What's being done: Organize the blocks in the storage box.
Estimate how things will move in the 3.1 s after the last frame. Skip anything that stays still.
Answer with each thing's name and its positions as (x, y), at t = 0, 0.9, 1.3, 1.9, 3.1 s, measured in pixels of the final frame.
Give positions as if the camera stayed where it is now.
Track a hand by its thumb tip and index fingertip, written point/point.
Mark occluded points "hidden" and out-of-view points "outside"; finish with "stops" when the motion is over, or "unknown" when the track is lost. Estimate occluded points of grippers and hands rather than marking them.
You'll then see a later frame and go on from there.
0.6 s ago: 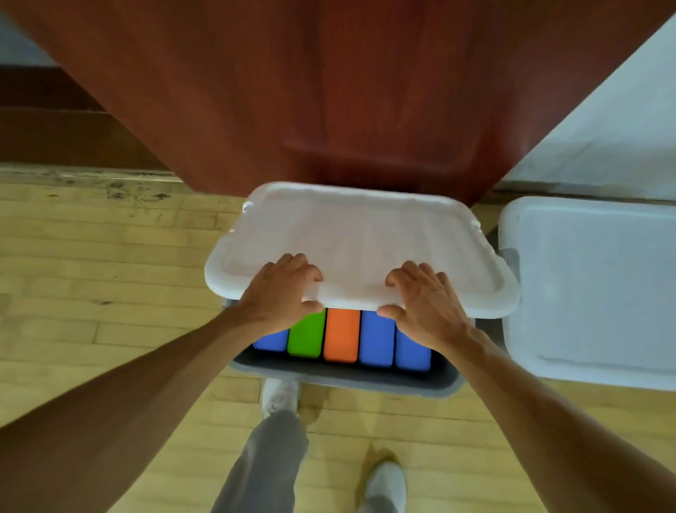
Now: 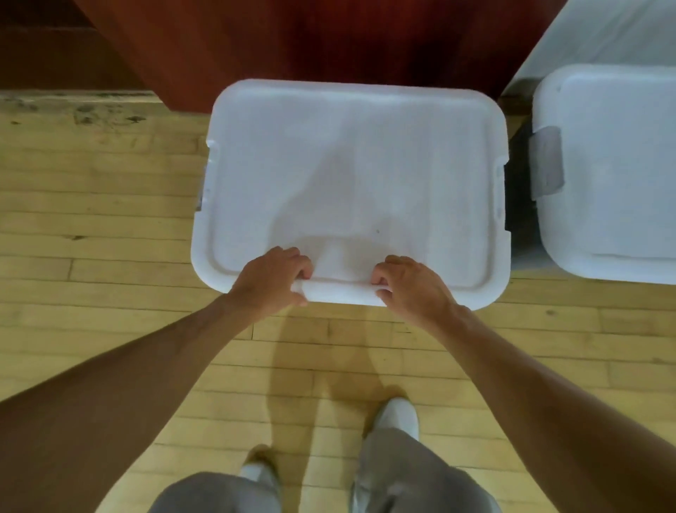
white plastic storage box lid: (352, 190) (345, 205) (347, 206) (356, 209) (334, 202)
left hand: (310, 300)/(308, 277) (218, 193)/(204, 169) (221, 197)/(209, 189) (222, 193)/(211, 157) (396, 242)/(401, 188)
right hand: (377, 284)/(373, 279) (260, 206)/(264, 171) (264, 206)/(267, 174) (272, 209)/(271, 179) (477, 207)/(501, 188)

